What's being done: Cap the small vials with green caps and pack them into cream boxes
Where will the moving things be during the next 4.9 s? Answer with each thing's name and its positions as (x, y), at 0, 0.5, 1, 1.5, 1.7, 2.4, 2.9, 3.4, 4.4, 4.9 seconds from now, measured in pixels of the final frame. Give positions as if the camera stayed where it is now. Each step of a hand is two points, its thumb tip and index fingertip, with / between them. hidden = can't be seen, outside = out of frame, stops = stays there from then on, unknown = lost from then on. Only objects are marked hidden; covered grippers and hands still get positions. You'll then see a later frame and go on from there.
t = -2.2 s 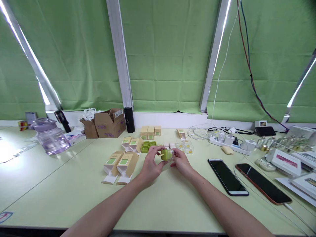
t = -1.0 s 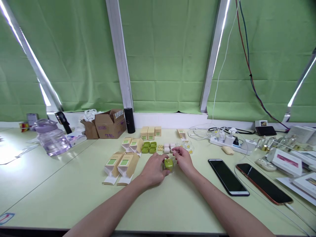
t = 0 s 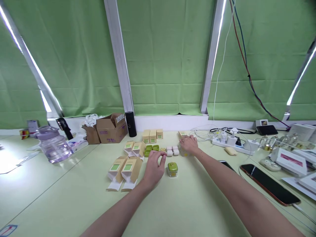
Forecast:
cream box with green label: (183, 136) (184, 130) (163, 142) (161, 145) (162, 144) (171, 158) (165, 152) (165, 149) (172, 151) (170, 153)
left hand: (164, 155)/(167, 156) (164, 155)/(167, 155) (157, 145)/(163, 146) (158, 147)/(159, 146) (163, 150)/(156, 142) (162, 162)/(167, 164) (167, 159)/(161, 148) (162, 149)/(162, 142) (169, 159)/(166, 147) (168, 157)/(166, 147)
right hand: (181, 139)/(181, 142) (184, 133)/(181, 133) (172, 160)/(163, 153) (178, 162)/(173, 157) (180, 161)/(177, 152) (180, 157)/(177, 152) (180, 158)/(177, 150) (179, 159)/(176, 148) (178, 157)/(174, 148) (176, 160)/(173, 149)

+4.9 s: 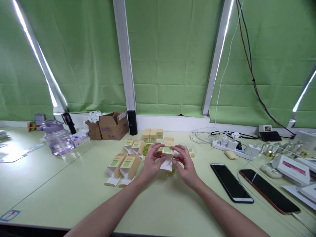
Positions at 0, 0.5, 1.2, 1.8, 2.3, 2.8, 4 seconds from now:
left hand: (166, 156)/(164, 147) (166, 156)/(165, 148) (167, 159)/(167, 146) (171, 165)/(168, 145) (167, 158)/(165, 147) stops

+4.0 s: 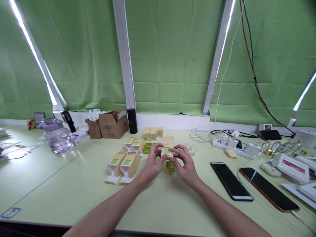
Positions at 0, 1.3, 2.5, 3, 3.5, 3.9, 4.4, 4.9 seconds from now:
small clear vial with green cap: (170, 167) (170, 167) (176, 159) (176, 159) (177, 159) (180, 148) (172, 152) (174, 152)
cream box with green label: (167, 150) (166, 144) (164, 159) (164, 158) (165, 160) (165, 161) (171, 169) (171, 169)
left hand: (166, 155)/(163, 147) (163, 152)/(161, 140) (165, 159)/(161, 147) (161, 152)/(163, 152) (157, 153)/(160, 145) (158, 156)/(161, 146) (164, 161)/(170, 151) (163, 160)/(168, 150)
right hand: (172, 157)/(170, 150) (170, 162)/(168, 147) (177, 160)/(177, 157) (179, 162)/(177, 157) (179, 163)/(177, 157) (180, 151)/(181, 145) (176, 157)/(175, 147) (176, 155)/(176, 147)

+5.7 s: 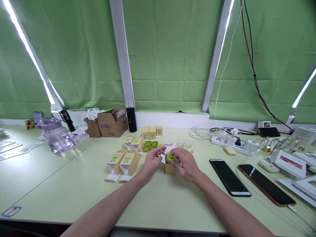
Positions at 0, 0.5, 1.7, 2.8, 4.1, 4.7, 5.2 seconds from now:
left hand: (162, 159)/(167, 148) (162, 159)/(167, 149) (169, 157)/(167, 149) (170, 158)/(166, 150) (170, 158)/(168, 156) (170, 159)/(168, 156) (167, 153)/(168, 154)
right hand: (173, 162)/(172, 159) (174, 157)/(172, 161) (179, 155)/(177, 148) (174, 156)/(175, 148) (173, 158)/(173, 149) (175, 157)/(174, 153) (175, 161)/(172, 160)

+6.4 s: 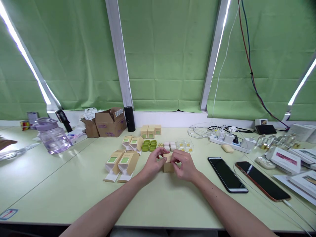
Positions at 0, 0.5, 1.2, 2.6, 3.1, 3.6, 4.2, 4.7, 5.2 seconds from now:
cream box with green label: (168, 164) (167, 162) (167, 162) (160, 130) stops
left hand: (168, 158)/(168, 153) (164, 153)/(163, 149) (158, 150)/(159, 149) (160, 137)/(162, 132) (163, 143)/(163, 136) (165, 141)/(163, 134) (166, 141)/(163, 132) (153, 140)/(155, 138) (149, 153)/(149, 154)
right hand: (174, 165)/(174, 166) (176, 157)/(172, 153) (177, 163)/(177, 163) stops

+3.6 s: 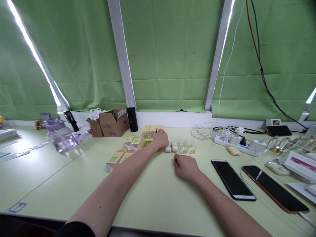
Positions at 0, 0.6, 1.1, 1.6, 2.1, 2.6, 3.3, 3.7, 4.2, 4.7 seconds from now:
green cap: (153, 149) (153, 149) (153, 149) (153, 149) (153, 150) (159, 150) (168, 151) stops
left hand: (166, 141)/(165, 134) (167, 141)/(165, 132) (154, 140)/(156, 138) (150, 153)/(150, 155) (150, 154)/(151, 156) (154, 154)/(156, 158) (163, 156)/(167, 156) (162, 154)/(164, 145) (163, 154)/(166, 145) (164, 153)/(165, 145)
right hand: (177, 163)/(177, 163) (177, 163)/(177, 163) (177, 163)/(176, 163) (177, 164)/(177, 165) (177, 163)/(177, 164) (174, 159)/(172, 155) (173, 156)/(171, 146) stops

